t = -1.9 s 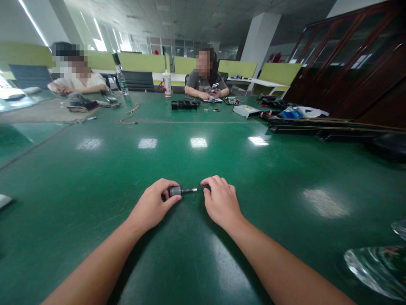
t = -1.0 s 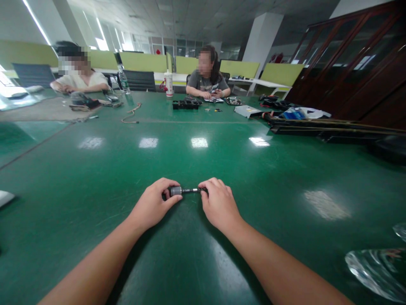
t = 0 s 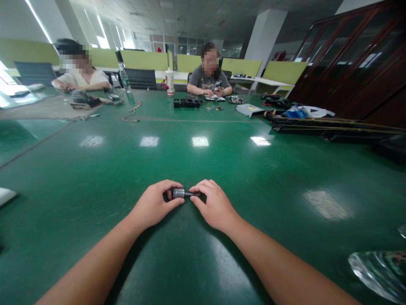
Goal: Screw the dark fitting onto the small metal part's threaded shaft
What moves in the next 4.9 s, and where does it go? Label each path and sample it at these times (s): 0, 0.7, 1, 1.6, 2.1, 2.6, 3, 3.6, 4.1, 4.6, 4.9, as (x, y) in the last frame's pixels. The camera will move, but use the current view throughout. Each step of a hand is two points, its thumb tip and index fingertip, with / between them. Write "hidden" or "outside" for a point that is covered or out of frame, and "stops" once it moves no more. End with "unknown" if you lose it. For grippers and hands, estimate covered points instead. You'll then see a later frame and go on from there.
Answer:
dark ribbed fitting: (195, 194) (194, 194) (195, 194) (194, 193) (193, 196) (193, 197) (194, 196) (193, 196) (197, 196) (209, 194) (212, 194)
right hand: (192, 197)/(189, 193) (192, 197)/(186, 193) (192, 196)/(186, 193) (192, 196)/(186, 193) (191, 198)/(185, 194) (189, 201)/(185, 195) (189, 200)/(185, 196) (189, 199)/(186, 197) (193, 199)/(190, 196) (204, 196)/(201, 194) (207, 196)/(203, 194)

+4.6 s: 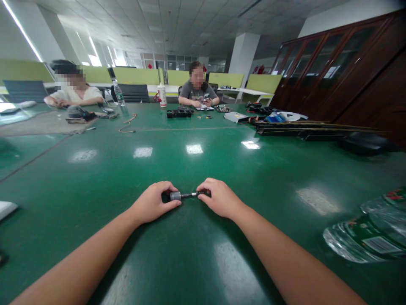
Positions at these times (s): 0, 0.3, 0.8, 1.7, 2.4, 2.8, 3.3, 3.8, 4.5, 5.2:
dark ribbed fitting: (204, 192) (207, 192) (191, 196) (190, 196) (191, 196) (191, 197) (191, 197) (190, 197) (191, 197) (194, 195)
right hand: (200, 195)/(197, 194) (203, 195)/(199, 193) (190, 201)/(183, 190) (190, 201)/(183, 194) (190, 201)/(183, 197) (190, 201)/(183, 196) (188, 201)/(183, 197) (188, 202)/(183, 197) (188, 201)/(184, 197) (192, 199)/(189, 196)

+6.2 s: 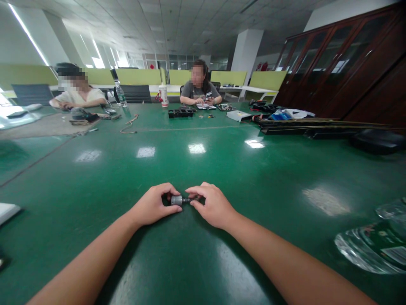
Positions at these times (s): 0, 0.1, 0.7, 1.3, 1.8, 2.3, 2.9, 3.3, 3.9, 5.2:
dark ribbed fitting: (192, 199) (192, 199) (192, 201) (192, 201) (192, 200) (193, 200) (197, 198) (203, 195) (204, 195) (188, 199)
right hand: (193, 202)/(185, 193) (193, 202)/(185, 193) (189, 206)/(185, 201) (190, 205)/(185, 201) (190, 205)/(188, 201) (191, 204)/(189, 200) (193, 202)/(191, 200) (199, 198)/(197, 196) (198, 198)/(195, 197) unknown

